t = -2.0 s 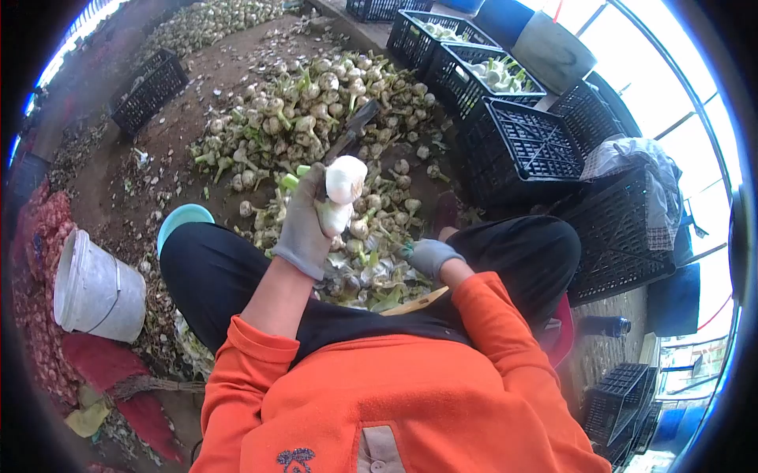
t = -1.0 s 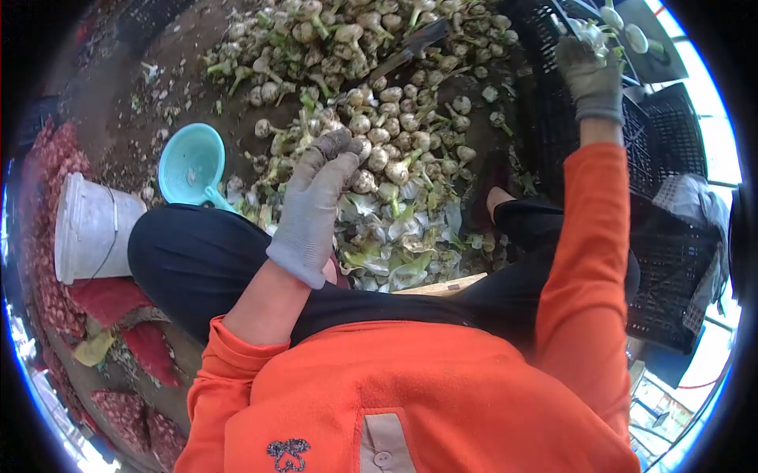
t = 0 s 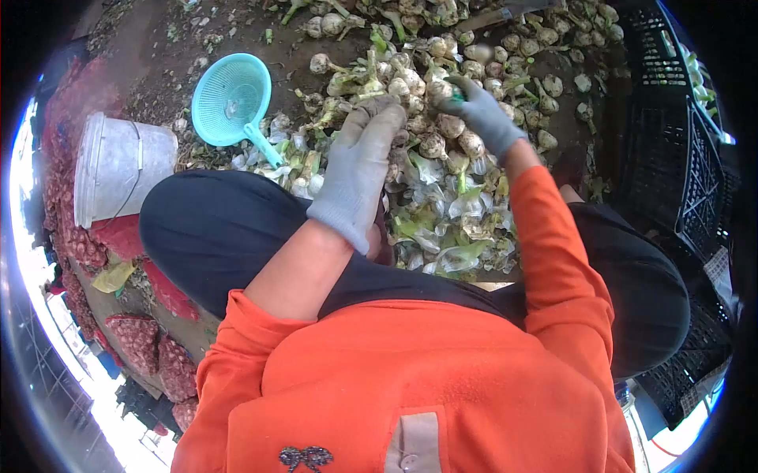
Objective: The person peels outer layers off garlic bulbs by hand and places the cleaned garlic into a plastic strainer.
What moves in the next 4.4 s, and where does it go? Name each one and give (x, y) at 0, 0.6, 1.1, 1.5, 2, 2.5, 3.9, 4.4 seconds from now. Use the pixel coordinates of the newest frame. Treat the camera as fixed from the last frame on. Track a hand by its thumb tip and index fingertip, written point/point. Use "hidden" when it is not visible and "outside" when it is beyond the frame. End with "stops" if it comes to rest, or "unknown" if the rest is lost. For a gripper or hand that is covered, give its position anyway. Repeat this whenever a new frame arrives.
garlic bulb with short stalk: (439, 92) (474, 200) (489, 225) (501, 233) (509, 233) (512, 239) (527, 241) (542, 232)
left hand: (390, 103)/(399, 104) (483, 173)/(485, 192) (502, 192)/(519, 216) (524, 258)/(510, 211) (508, 275)/(529, 206) (477, 258)/(535, 206) (529, 242)/(537, 220) (531, 231)/(545, 198)
right hand: (435, 101)/(449, 80) (487, 225)/(504, 189) (527, 276)/(508, 248) (530, 254)/(540, 235) (525, 259)/(525, 234) (566, 261)/(546, 240) (544, 278)/(561, 257) (542, 280)/(561, 273)

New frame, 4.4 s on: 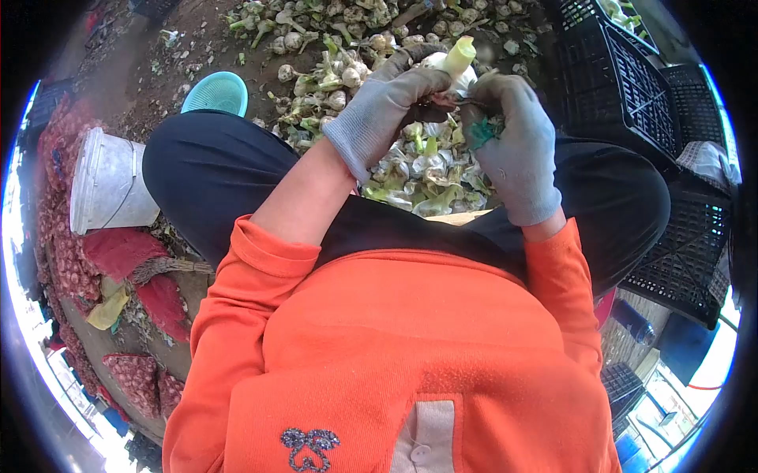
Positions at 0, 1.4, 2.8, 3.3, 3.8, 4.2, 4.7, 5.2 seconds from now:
garlic bulb with short stalk: (448, 76) (429, 78) (373, 83) (282, 84) (325, 90) (361, 116) (370, 143) (376, 131)
garlic bulb with long green stalk: hidden hidden hidden (412, 110) (408, 113) (384, 71) (407, 94) (428, 74)
left hand: (439, 77)/(449, 66) (407, 62)/(435, 69) (362, 62)/(369, 83) (250, 52)/(278, 55) (314, 63)/(328, 64) (373, 60)/(393, 74) (381, 68)/(423, 83) (419, 92)/(418, 67)
right hand: (467, 111)/(474, 91) (437, 109)/(446, 109) (402, 111)/(394, 95) (431, 111)/(435, 102) (398, 124)/(400, 129) (409, 84)/(418, 108) (431, 106)/(423, 126) (447, 106)/(435, 90)

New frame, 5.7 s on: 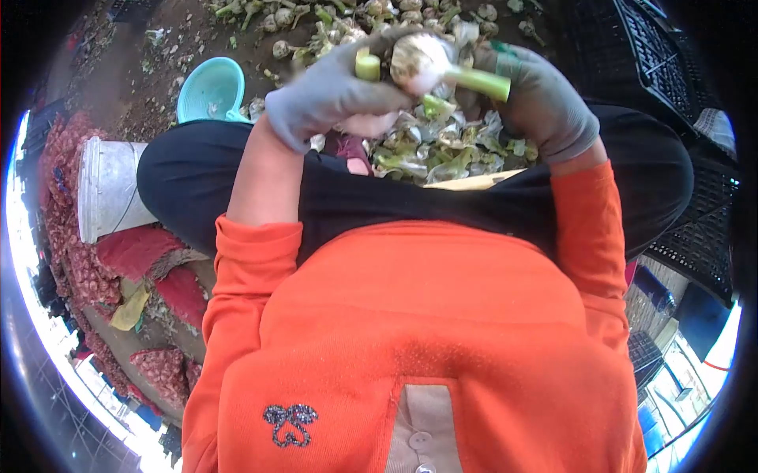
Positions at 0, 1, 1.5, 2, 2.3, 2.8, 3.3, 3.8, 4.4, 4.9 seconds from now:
garlic bulb with short stalk: (367, 119) (372, 73) (389, 94) (377, 83) (387, 94) (410, 99) (395, 83) (402, 90) (411, 77) (401, 89)
garlic bulb with long green stalk: (419, 64) outside (424, 48) (415, 23) (429, 42) (428, 35) (420, 26) (433, 39) (432, 30) (423, 45)
left hand: (407, 99)/(422, 44) (350, 5)/(419, 13) (417, 37)/(417, 48) (390, 24)/(417, 17) (412, 65)/(413, 20) (436, 60)/(443, 41) (406, 33)/(427, 34) (427, 61)/(425, 23) (406, 17)/(435, 21) (388, 18)/(435, 34)
right hand: (475, 47)/(452, 68) (473, 95)/(455, 90) (438, 53)/(450, 70) (473, 37)/(446, 50) (463, 47)/(445, 50) (481, 24)/(462, 18) (488, 55)/(484, 54) (451, 60)/(438, 64) (463, 59)/(448, 69) (485, 44)/(488, 20)

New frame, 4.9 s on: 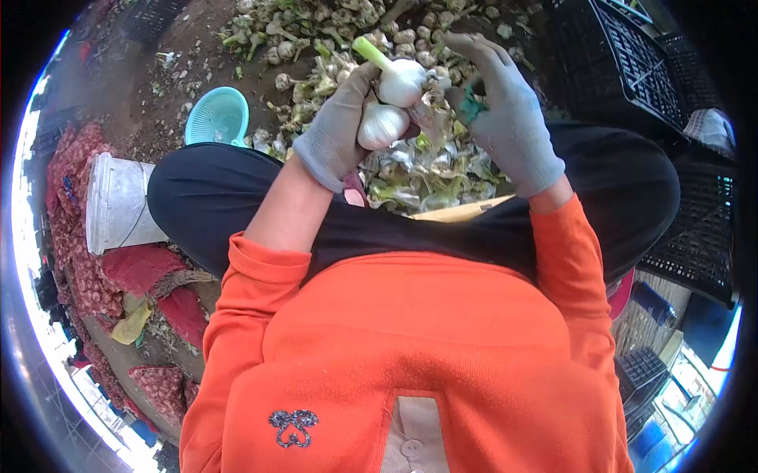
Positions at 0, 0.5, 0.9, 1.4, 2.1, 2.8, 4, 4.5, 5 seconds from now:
garlic bulb with short stalk: (383, 125) (382, 111) (387, 119) (393, 124) (390, 126) (375, 121) (368, 130) (359, 130) (276, 90)
garlic bulb with long green stalk: (402, 83) (391, 67) (405, 74) (400, 75) (398, 77) (382, 79) (370, 81) (362, 81) (256, 68)
left hand: (369, 60)/(413, 71) (354, 55)/(393, 56) (379, 61)/(412, 68) (382, 71)/(405, 74) (386, 74)/(401, 77) (362, 65)/(387, 66) (346, 69)/(386, 66) (338, 71)/(374, 70) (237, 74)/(252, 60)
right hand: (455, 78)/(456, 55) (452, 105)/(451, 88) (438, 99)/(440, 70) (428, 107)/(422, 91) (424, 101)/(427, 87) (416, 111)/(407, 94) (441, 58)/(410, 58) (389, 103)/(385, 72) (446, 139)/(430, 124)

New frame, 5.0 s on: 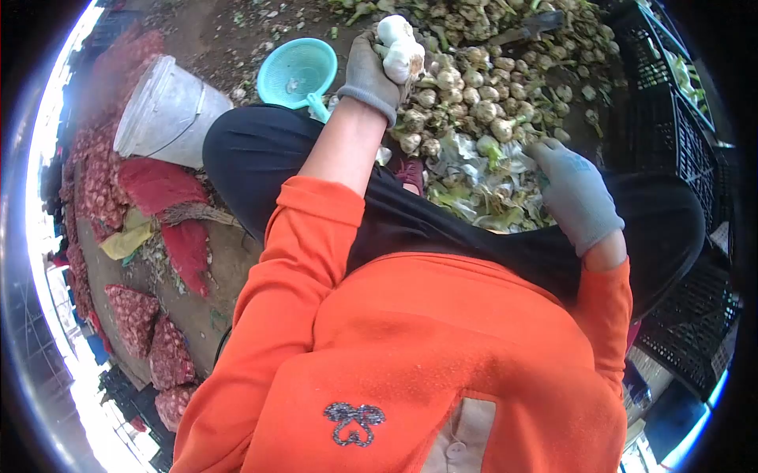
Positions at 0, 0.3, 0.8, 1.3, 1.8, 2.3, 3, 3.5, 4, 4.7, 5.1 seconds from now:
garlic bulb with short stalk: (404, 60) (379, 53) (441, 65) (465, 71) (388, 50) (327, 71) (335, 68) (317, 67) stops
garlic bulb with long green stalk: (394, 32) (368, 30) (448, 28) (471, 34) (380, 29) (310, 68) (318, 64) (300, 75) (295, 71) stops
garlic bulb with thick green stalk: hidden hidden hidden hidden hidden hidden hidden hidden hidden (558, 56) (534, 106)
left hand: (372, 28)/(394, 23) (347, 25)/(370, 19) (420, 10)/(452, 15) (443, 18)/(482, 25) (353, 23)/(382, 18) (295, 70)/(309, 59) (301, 67)/(315, 54) (287, 80)/(298, 69) (380, 87)/(368, 87) (530, 77)/(527, 73) (553, 107)/(533, 106)
right hand: (548, 173)/(537, 154) (528, 163)/(533, 156) (512, 163)/(518, 140) (508, 143)/(515, 114) (504, 155)/(502, 130) (527, 142)/(521, 120) (523, 147)/(521, 128) (521, 146)/(518, 128) (531, 150)/(539, 148) (568, 98)/(561, 87) (528, 136)/(535, 131)

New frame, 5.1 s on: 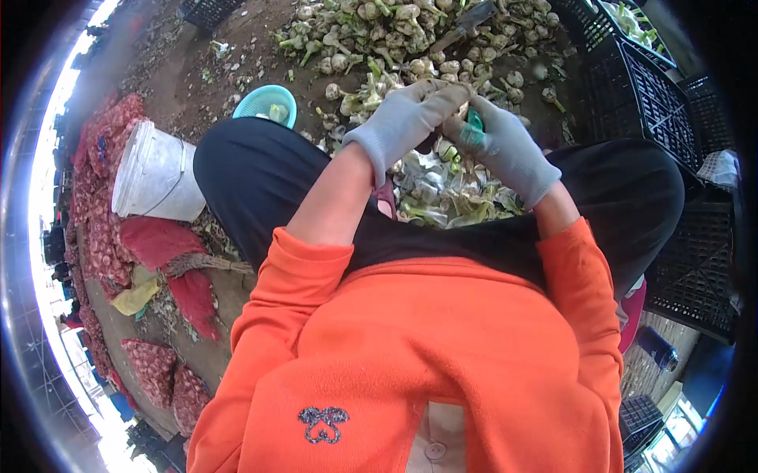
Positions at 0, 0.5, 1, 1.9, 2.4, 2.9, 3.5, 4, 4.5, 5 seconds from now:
garlic bulb with thick green stalk: (447, 99) (457, 122) (446, 97) (475, 87) (441, 59) (450, 103) (456, 89) (397, 85) (389, 96) (394, 105)
left hand: (460, 93)/(451, 99) (462, 93)/(463, 111) (459, 101)/(441, 83) (457, 109)/(475, 96) (436, 69)/(450, 56) (439, 80)/(453, 99) (416, 72)/(469, 83) (374, 65)/(404, 68) (374, 71)/(406, 88) (383, 83)/(407, 100)
right hand: (444, 129)/(458, 122) (472, 133)/(476, 138) (483, 126)/(473, 110) (511, 82)/(494, 72) (510, 156)/(508, 150) (475, 120)/(478, 106) (526, 78)/(502, 68) (455, 142)/(445, 121) (404, 137)/(403, 120) (416, 115)/(410, 99)

